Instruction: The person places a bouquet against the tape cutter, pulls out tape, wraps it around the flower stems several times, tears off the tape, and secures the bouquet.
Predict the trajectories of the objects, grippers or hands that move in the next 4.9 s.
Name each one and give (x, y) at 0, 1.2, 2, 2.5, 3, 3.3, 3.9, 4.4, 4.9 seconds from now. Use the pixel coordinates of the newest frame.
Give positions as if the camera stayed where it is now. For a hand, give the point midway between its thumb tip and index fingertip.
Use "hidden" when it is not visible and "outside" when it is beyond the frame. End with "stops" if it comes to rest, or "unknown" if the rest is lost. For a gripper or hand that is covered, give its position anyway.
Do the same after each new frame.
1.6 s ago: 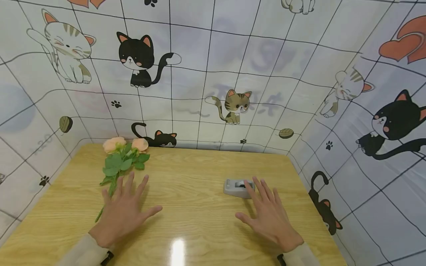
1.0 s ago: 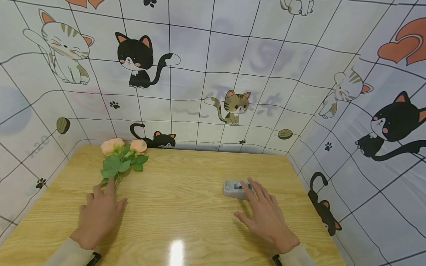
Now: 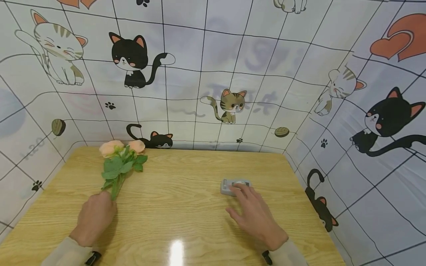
bouquet of peach and white roses: (120, 168) (158, 161) (188, 167) stops
gray tape dispenser: (234, 186) (234, 186) (234, 186) (234, 186) (234, 186) (233, 188) (232, 190) (226, 194) (222, 194)
left hand: (111, 206) (153, 197) (181, 199) (185, 201) (188, 202) (189, 199) (189, 196) (202, 195) (218, 190)
right hand: (230, 198) (214, 197) (203, 200) (213, 194) (227, 187) (232, 186) (232, 188) (225, 191) (220, 192)

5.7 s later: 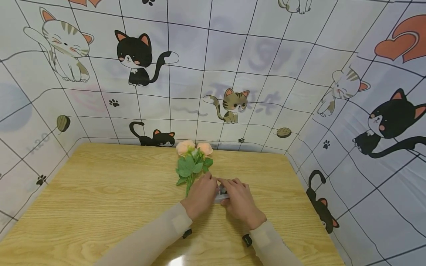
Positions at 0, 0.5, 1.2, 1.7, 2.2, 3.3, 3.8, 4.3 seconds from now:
left hand: (220, 189) (220, 190) (194, 188) (189, 191) (187, 192) (190, 200) (193, 196) (194, 192)
right hand: (222, 191) (222, 194) (222, 194) (222, 193) (221, 194) (222, 194) (222, 194) (213, 193)

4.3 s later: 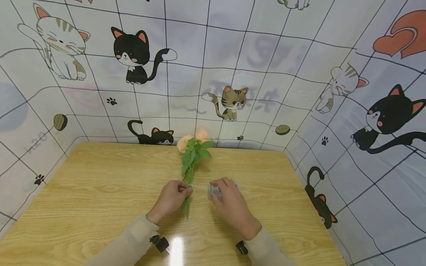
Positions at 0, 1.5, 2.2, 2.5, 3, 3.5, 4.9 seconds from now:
bouquet of peach and white roses: (191, 161) (195, 160) (196, 162) stops
left hand: (194, 190) (201, 190) (203, 188) (204, 187) (203, 187) (202, 187) (207, 189)
right hand: (213, 190) (195, 208) (197, 211) (199, 204) (200, 202) (196, 203) (199, 206)

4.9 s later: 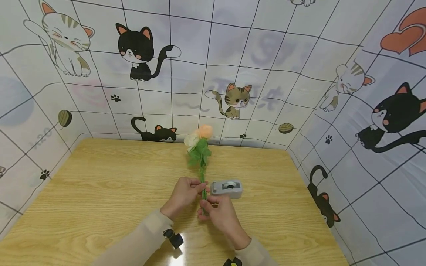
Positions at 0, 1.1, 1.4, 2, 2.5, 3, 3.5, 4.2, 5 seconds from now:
bouquet of peach and white roses: (201, 160) (204, 162) stops
right hand: (202, 203) (206, 202) (206, 202) (206, 200) (208, 202) (210, 202) (210, 202) (210, 203) (219, 189)

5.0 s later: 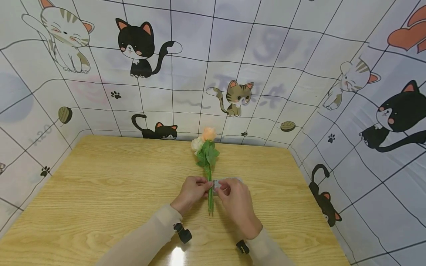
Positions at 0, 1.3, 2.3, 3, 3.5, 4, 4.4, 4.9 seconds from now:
right hand: (219, 188) (225, 186) (226, 185) (225, 183) (214, 194) (207, 205) (204, 209) (203, 208)

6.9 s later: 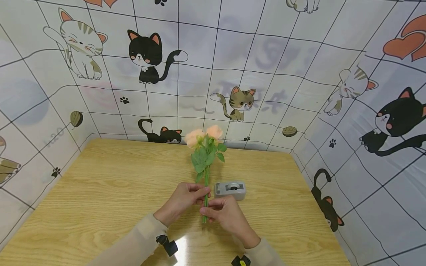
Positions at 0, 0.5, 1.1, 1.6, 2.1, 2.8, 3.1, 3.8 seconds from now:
bouquet of peach and white roses: (206, 163) (205, 162) (207, 163) (204, 164) (205, 165) (203, 162) (207, 160) (218, 154)
left hand: (212, 192) (212, 192) (211, 192) (210, 195) (210, 195) (209, 194) (205, 193) (190, 193)
right hand: (203, 210) (203, 211) (203, 211) (204, 212) (204, 213) (206, 212) (210, 209) (221, 203)

